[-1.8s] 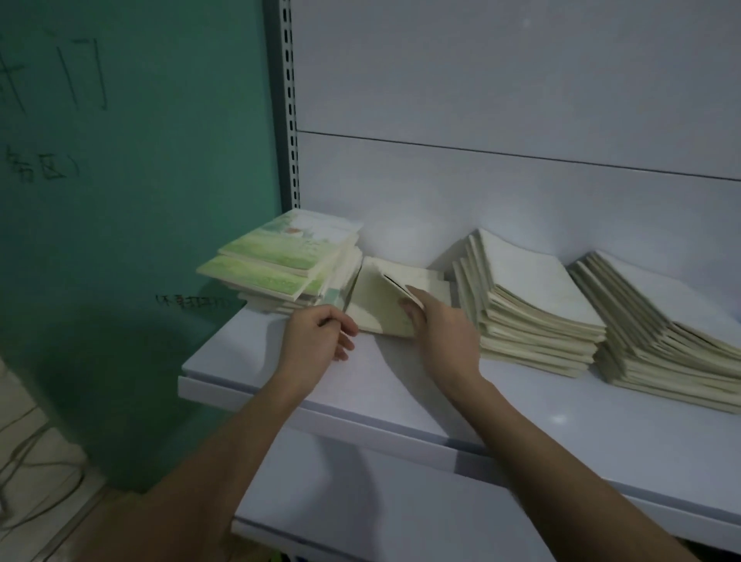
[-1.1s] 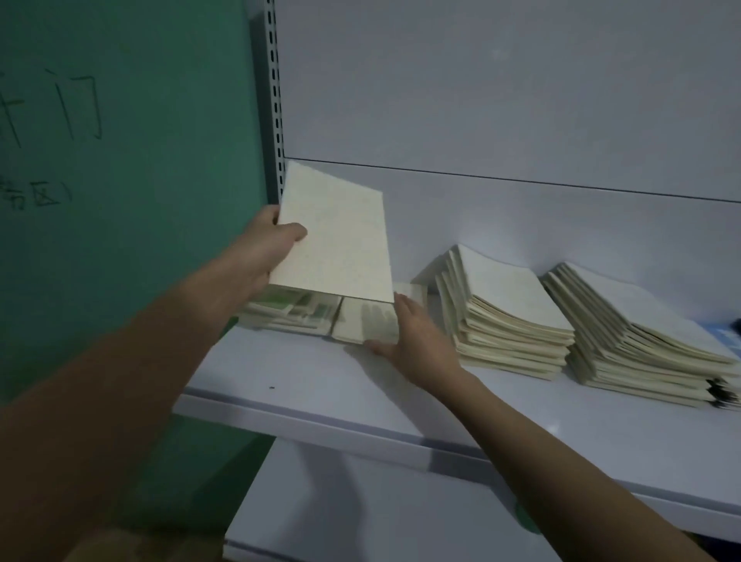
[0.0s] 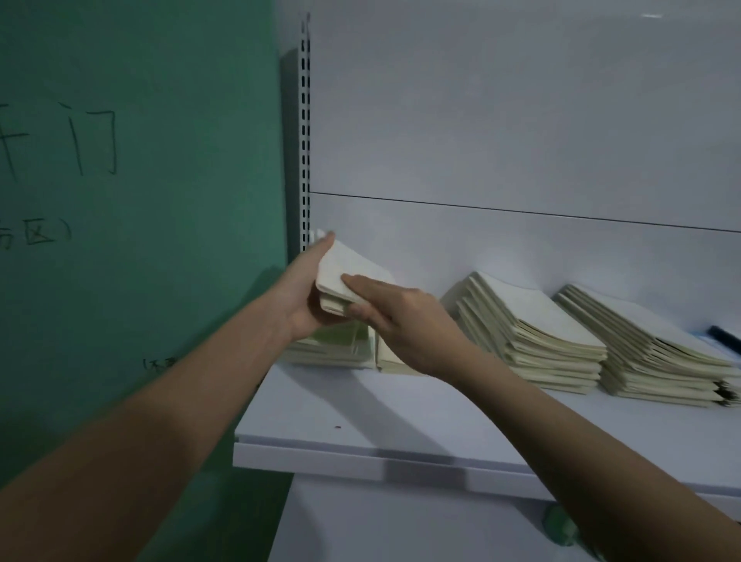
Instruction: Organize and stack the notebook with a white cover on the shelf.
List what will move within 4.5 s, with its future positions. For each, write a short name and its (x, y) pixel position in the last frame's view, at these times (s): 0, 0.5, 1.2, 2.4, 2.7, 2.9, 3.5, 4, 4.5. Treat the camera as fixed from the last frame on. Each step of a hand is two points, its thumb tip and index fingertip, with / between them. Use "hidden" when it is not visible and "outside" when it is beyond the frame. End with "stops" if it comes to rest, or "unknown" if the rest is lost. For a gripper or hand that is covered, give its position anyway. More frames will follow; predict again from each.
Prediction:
cream notebook: (331, 306) (306, 243) (308, 247) (502, 267) hidden hidden hidden hidden hidden
white patterned notebook: (350, 272) (360, 282) (367, 281) hidden hidden hidden hidden hidden hidden
cream notebook: (394, 358) (416, 339) (438, 333) (545, 297) (541, 304) (547, 304) stops
white patterned notebook: hidden hidden (427, 343) (427, 343) (427, 343) (427, 343) (427, 343) (427, 343) (439, 328)
left hand: (342, 243)/(360, 268) (336, 274)/(329, 253) (348, 277)/(334, 261) (514, 287)/(482, 279) (508, 294)/(495, 297) (510, 295)/(500, 304) (493, 310)/(481, 296) (384, 369)/(390, 380) (434, 324)/(442, 327)
right hand: (352, 299)/(342, 279) (403, 367)/(415, 369) (436, 315)/(432, 322) (588, 302)/(574, 275) (567, 316)/(561, 316) (588, 313)/(555, 320) (560, 300)/(533, 301) (407, 361)/(413, 363) (460, 345)/(438, 332)

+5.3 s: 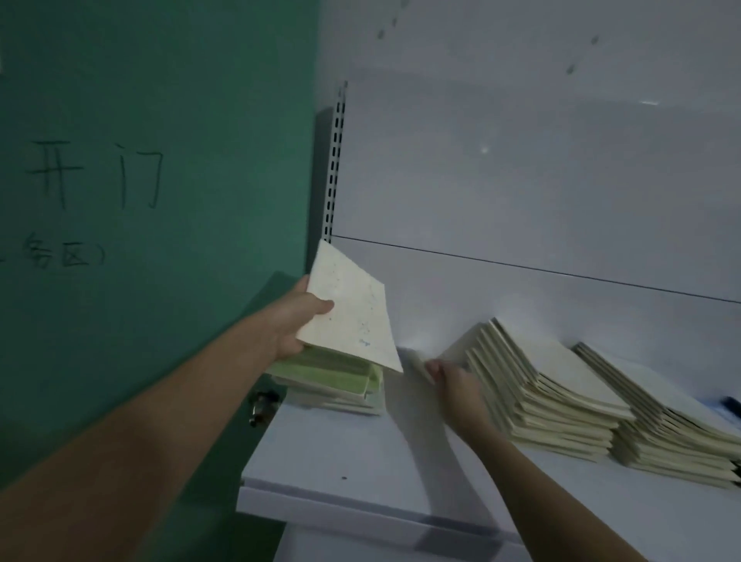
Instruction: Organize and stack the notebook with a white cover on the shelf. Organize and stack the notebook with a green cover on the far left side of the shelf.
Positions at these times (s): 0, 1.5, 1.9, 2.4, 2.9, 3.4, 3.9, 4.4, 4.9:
white patterned notebook: (350, 311) (497, 327) hidden hidden hidden hidden hidden hidden hidden
white patterned notebook: (423, 369) (552, 352) (551, 355) (556, 359) stops
green meadow notebook: (330, 365) (330, 365) (330, 365) (330, 365) (330, 365) (338, 353) (310, 329) (260, 295) (288, 345)
green meadow notebook: (315, 372) (315, 372) (315, 372) (315, 372) hidden hidden hidden (329, 328) (324, 318)
left hand: (334, 307)/(334, 279) (538, 355)/(534, 344) (537, 352)/(540, 348) (485, 292)/(480, 293) (295, 317)/(290, 329) (251, 326)/(265, 338) (292, 309)/(313, 323) (237, 300)/(241, 282) (319, 312)/(327, 316)
right hand: (432, 367)/(424, 384) (595, 360)/(587, 356) (587, 377)/(577, 370) (518, 309)/(506, 282) (293, 366)/(318, 352) (285, 392)/(315, 357) (275, 365)/(283, 322) (340, 341)/(334, 342) (339, 348)/(324, 325)

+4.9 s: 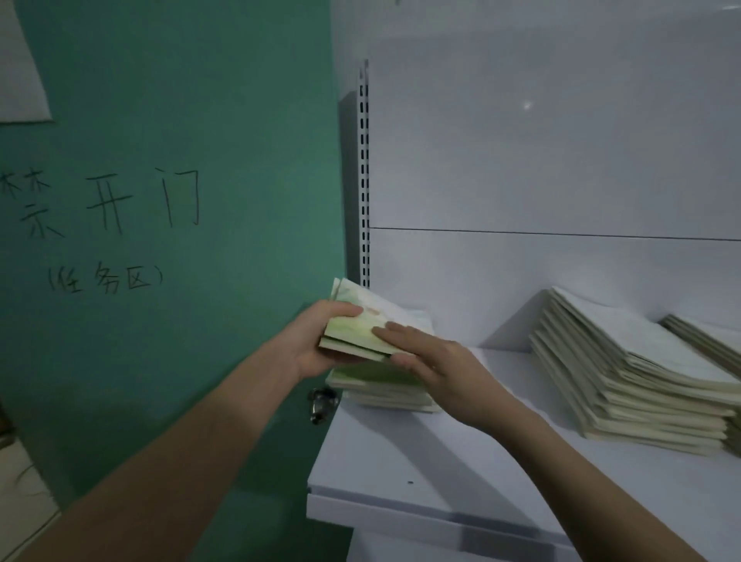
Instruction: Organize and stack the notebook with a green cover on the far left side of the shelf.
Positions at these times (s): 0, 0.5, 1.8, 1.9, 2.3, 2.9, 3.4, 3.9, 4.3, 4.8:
green meadow notebook: (370, 320) (511, 368) (498, 371) (497, 370) (499, 387) stops
green meadow notebook: (376, 373) (376, 373) (376, 373) (376, 373) (376, 373) (367, 310) (316, 316) (344, 346) (284, 298) (245, 313)
green meadow notebook: hidden hidden hidden hidden hidden (370, 369) (382, 353) (372, 297) (334, 322) (302, 325)
green-striped landscape notebook: hidden hidden hidden hidden hidden hidden hidden hidden (377, 376) (383, 335)
left hand: (365, 313)/(373, 315) (506, 354)/(472, 342) (504, 408)/(516, 394) (509, 395)/(521, 380) (360, 271)/(383, 261) (321, 294)/(348, 325) (301, 318)/(306, 308) (321, 307)/(334, 333) (319, 325)/(326, 318) (285, 329)/(293, 318)
right hand: (391, 352)/(372, 328) (548, 390)/(542, 381) (525, 406)/(524, 409) (518, 408)/(518, 399) (399, 330)/(396, 306) (378, 331)/(366, 307) (372, 386)/(382, 351) (386, 303)/(378, 329) (382, 327)/(381, 308) (390, 338)/(393, 361)

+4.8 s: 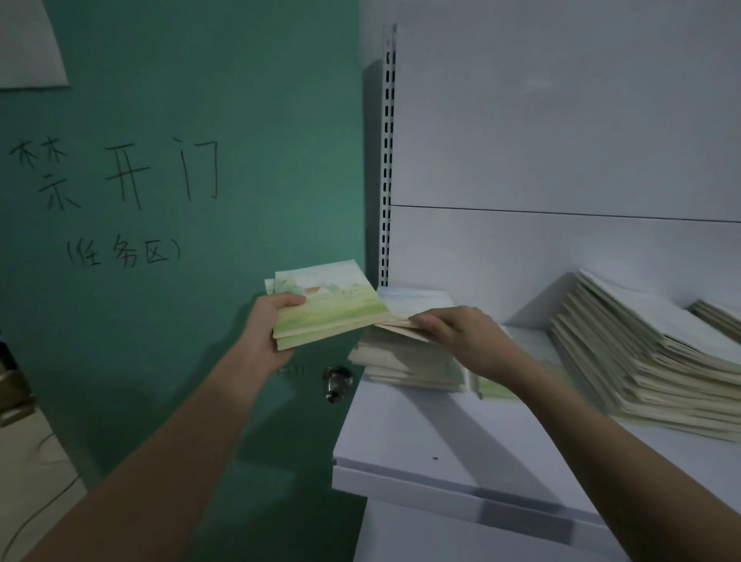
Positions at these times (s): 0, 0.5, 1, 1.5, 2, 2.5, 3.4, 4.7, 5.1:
green-striped landscape notebook: (411, 312) (446, 292) (415, 320) (493, 324) (532, 339) (522, 349) stops
green-striped landscape notebook: hidden (414, 323) (414, 323) (414, 323) (414, 323) (414, 323) (414, 323) (371, 337) (329, 321)
left hand: (310, 303)/(318, 293) (317, 313)/(330, 303) (402, 316)/(414, 323) (475, 325)/(463, 323) (528, 362)/(514, 342) (529, 407)/(530, 365) (518, 368)/(519, 336) (361, 316)/(375, 326) (312, 313)/(314, 302)
right hand: (417, 315)/(419, 339) (478, 273)/(481, 310) (421, 336)/(408, 333) (531, 344)/(538, 325) (565, 357)/(563, 341) (561, 366)/(562, 358) (554, 343)/(545, 324) (355, 385)/(352, 330) (386, 334)/(388, 320)

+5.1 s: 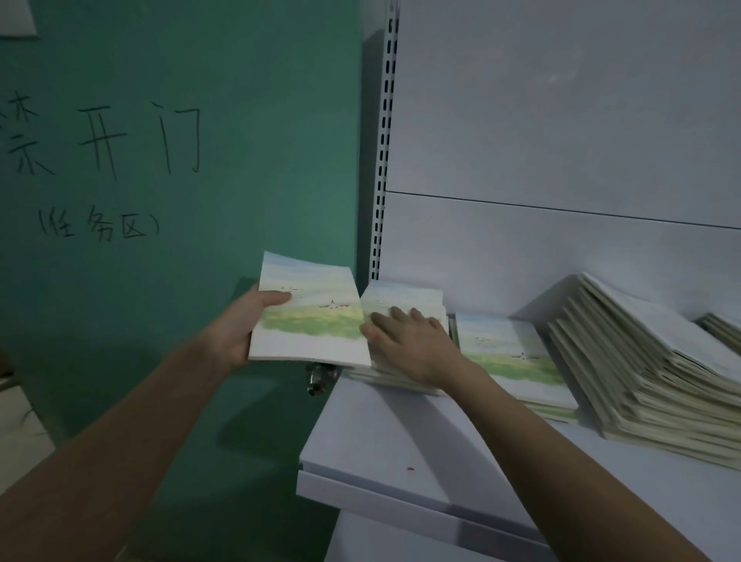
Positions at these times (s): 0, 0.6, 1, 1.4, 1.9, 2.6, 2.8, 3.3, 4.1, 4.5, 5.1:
green-striped landscape notebook: (309, 312) (305, 329) (266, 304) (223, 277) hidden hidden hidden hidden hidden hidden hidden
green-striped landscape notebook: (405, 319) (398, 315) (311, 338) (272, 318) hidden hidden hidden hidden hidden hidden hidden
green-striped landscape notebook: hidden (383, 346) (383, 346) (392, 339) (327, 324) (481, 337) (524, 333) (520, 342) (510, 352) stops
green-striped landscape notebook: hidden hidden hidden hidden (401, 334) (401, 334) (401, 334) (401, 334) (401, 334) (401, 334) (412, 314)
left hand: (290, 302)/(294, 290) (282, 315)/(290, 303) (302, 327)/(314, 337) (257, 313)/(267, 315) (297, 286)/(337, 315) (456, 326)/(449, 319) (494, 326)/(468, 300) (525, 393)/(518, 372) (521, 386)/(523, 365) (360, 317)/(363, 311) (333, 297)/(345, 312)
right hand: (369, 330)/(373, 315) (398, 310)/(387, 300) (279, 384)/(286, 338) (374, 382)/(385, 331) (322, 375)/(323, 319) (518, 368)/(515, 341) (557, 357)/(550, 329) (547, 360)/(550, 338) (557, 355)/(546, 341) (398, 350)/(409, 318) (399, 328)/(397, 339)

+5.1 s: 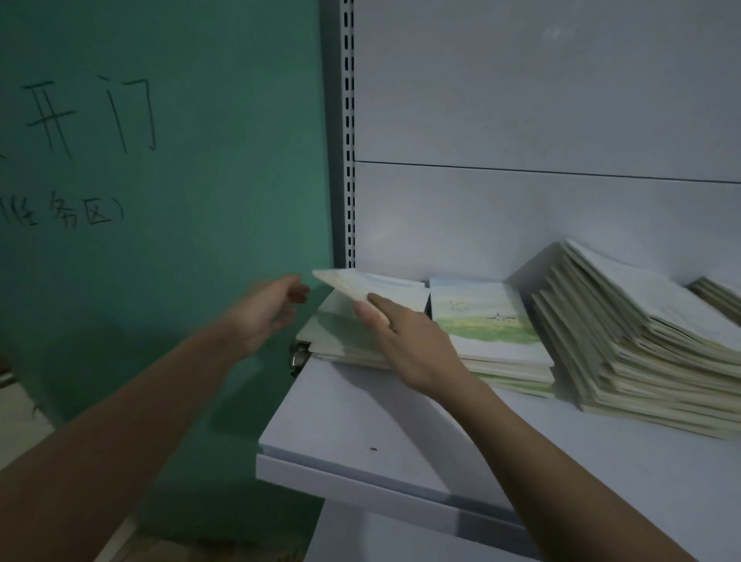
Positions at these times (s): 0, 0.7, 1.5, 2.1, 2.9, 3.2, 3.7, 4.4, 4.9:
green-striped landscape notebook: (373, 289) (268, 288) (258, 298) (253, 362) hidden hidden hidden hidden hidden
white and teal notebook: (344, 330) (344, 330) (311, 296) (249, 330) (197, 290) (222, 339) (278, 289) hidden hidden
white and teal notebook: hidden hidden (360, 342) (360, 342) (362, 270) (319, 302) (371, 255) (492, 303) (499, 312)
left hand: (298, 276)/(310, 291) (248, 289)/(262, 280) (241, 293)/(252, 295) (281, 325)/(287, 327) (239, 290)/(254, 291) (286, 281)/(314, 305) (362, 258)/(366, 264) (475, 312)/(456, 297) (342, 265)/(348, 267)
right hand: (358, 304)/(362, 316) (331, 359)/(353, 309) (372, 262)/(370, 304) (297, 366)/(291, 326) (390, 237)/(378, 282) (310, 343)/(312, 309) (413, 275)/(428, 251) (517, 316)/(529, 296) (364, 298)/(377, 274)

